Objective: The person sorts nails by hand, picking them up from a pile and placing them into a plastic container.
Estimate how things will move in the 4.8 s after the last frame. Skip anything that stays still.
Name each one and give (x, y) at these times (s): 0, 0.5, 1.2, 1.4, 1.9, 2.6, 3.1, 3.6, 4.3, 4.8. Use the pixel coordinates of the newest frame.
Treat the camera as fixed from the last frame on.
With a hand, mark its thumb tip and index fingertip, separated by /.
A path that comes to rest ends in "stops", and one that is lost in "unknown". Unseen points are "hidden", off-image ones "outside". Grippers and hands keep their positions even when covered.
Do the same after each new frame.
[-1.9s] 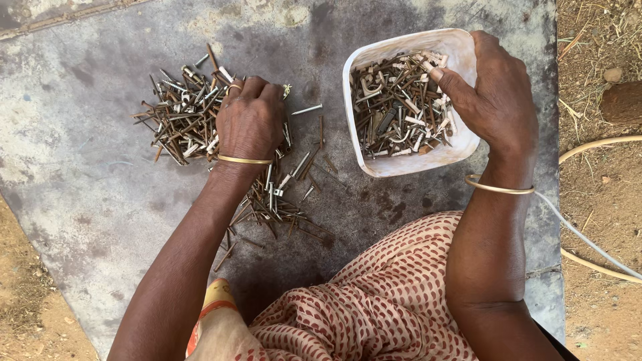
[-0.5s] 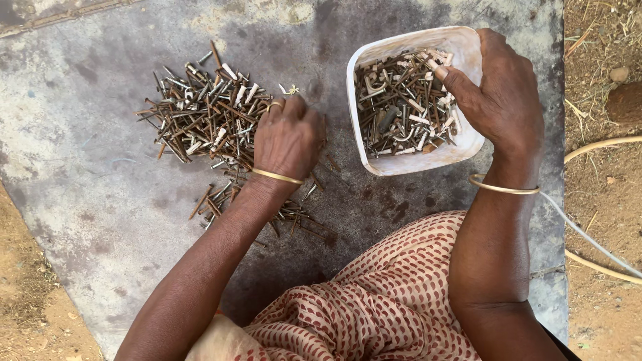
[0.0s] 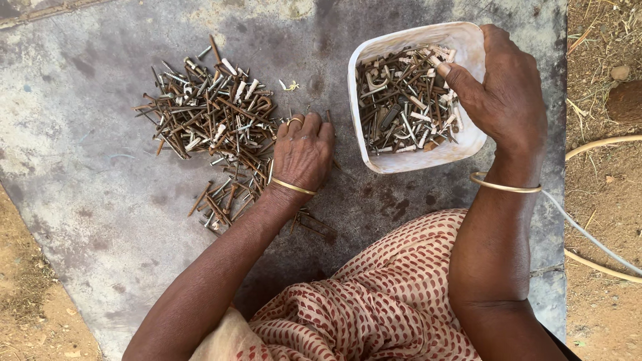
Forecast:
left hand: (323, 142)/(319, 136) (336, 143)/(325, 137) (287, 159)/(285, 158) (279, 150)/(274, 154) (282, 139)/(285, 142) (284, 165)/(286, 161) (331, 148)/(330, 140) (298, 151)/(293, 152) (275, 173)/(279, 166) (252, 185)/(259, 186)

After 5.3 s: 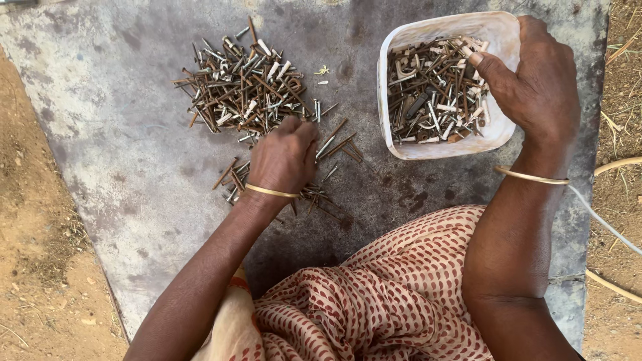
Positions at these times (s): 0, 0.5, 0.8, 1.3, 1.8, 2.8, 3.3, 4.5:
left hand: (310, 137)/(309, 142) (296, 154)/(298, 147) (305, 152)/(301, 154) (279, 149)/(283, 154) (253, 194)/(277, 177) (257, 191)/(271, 169) (393, 134)/(410, 102) (315, 155)/(308, 154)
right hand: (473, 60)/(508, 35) (471, 61)/(510, 32) (471, 62)/(508, 33) (469, 60)/(504, 31) (475, 60)/(511, 34) (477, 53)/(511, 33) (485, 50)/(516, 28) (469, 58)/(507, 35)

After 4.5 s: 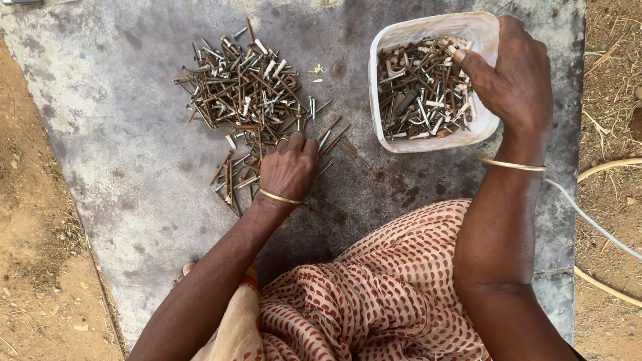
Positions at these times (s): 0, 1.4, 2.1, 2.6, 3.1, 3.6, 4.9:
long rusty nail: (331, 126) (331, 126) (331, 126) (331, 126) (331, 126) (331, 126) (375, 121)
left hand: (311, 154)/(303, 153) (319, 163)/(308, 162) (323, 166)/(310, 167) (318, 139)/(314, 147) (317, 167)/(313, 168) (322, 121)/(323, 128) (344, 134)/(342, 137)

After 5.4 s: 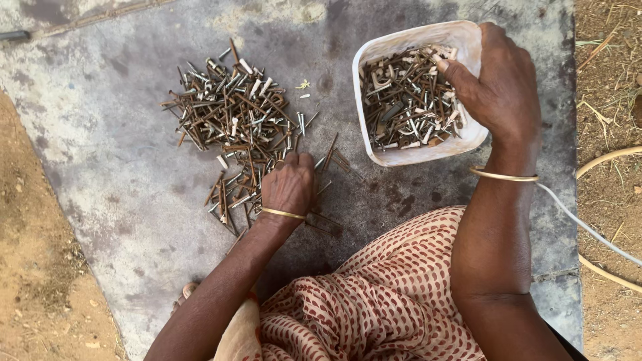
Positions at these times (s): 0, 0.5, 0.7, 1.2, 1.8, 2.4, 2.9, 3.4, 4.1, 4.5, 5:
pile of rusty nails and screws: (231, 110) (231, 110) (231, 110) (231, 110) (231, 110) (230, 117) (231, 123) (232, 132) (228, 130) (231, 125) (232, 125)
silver screw: (319, 163) (408, 87) stops
left hand: (306, 168)/(301, 172) (325, 148)/(323, 146) (322, 164)/(312, 161) (279, 169)/(275, 161) (308, 231)/(286, 192) (242, 162)/(232, 140) (208, 142)/(198, 120) (313, 233)/(325, 216) (276, 141)/(254, 89) (252, 116)/(256, 79) (248, 117)/(253, 88)

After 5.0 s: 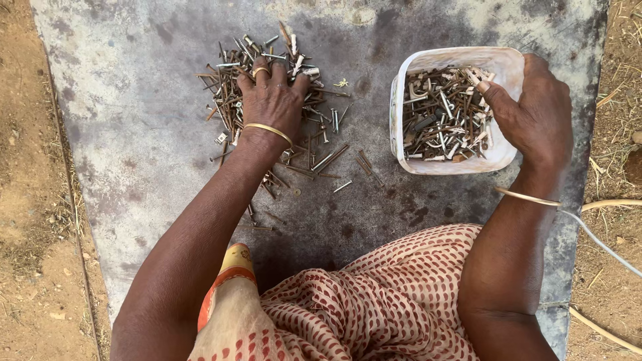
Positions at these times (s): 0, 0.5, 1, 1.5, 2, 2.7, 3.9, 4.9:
thin silver nail: (342, 187) (342, 187) (342, 187) (342, 187) (342, 187) (342, 187) (388, 151) hidden
left hand: (288, 105)/(298, 79) (292, 111)/(289, 85) (260, 128)/(268, 124) (261, 192)/(276, 167) (228, 262)/(236, 216) (313, 190)/(309, 193) (373, 161)/(371, 163) (374, 148)/(372, 148)
right hand: (476, 84)/(514, 69) (477, 84)/(516, 69) (482, 85)/(520, 69) (483, 83)/(520, 72) (487, 89)/(524, 70) (491, 93)/(539, 66) (485, 83)/(527, 55) (474, 82)/(519, 52)

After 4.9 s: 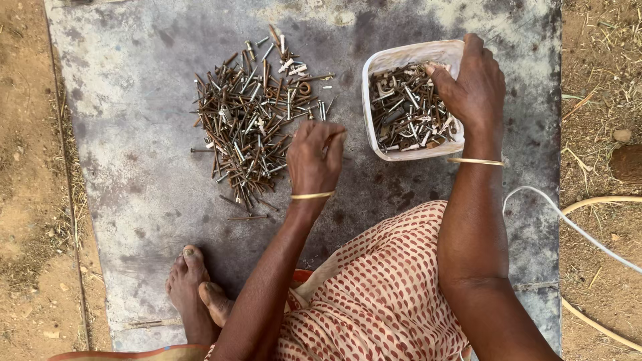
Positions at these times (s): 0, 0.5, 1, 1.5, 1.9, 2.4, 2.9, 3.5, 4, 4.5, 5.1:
left hand: (343, 132)/(341, 132) (299, 149)/(302, 142) (303, 159)/(296, 151) (311, 165)/(308, 160) (302, 160)/(300, 161) (308, 157)/(302, 157) (300, 159)/(299, 162) (304, 158)/(305, 161) (325, 152)/(323, 158) (315, 164)/(309, 163) (318, 170)/(309, 162)

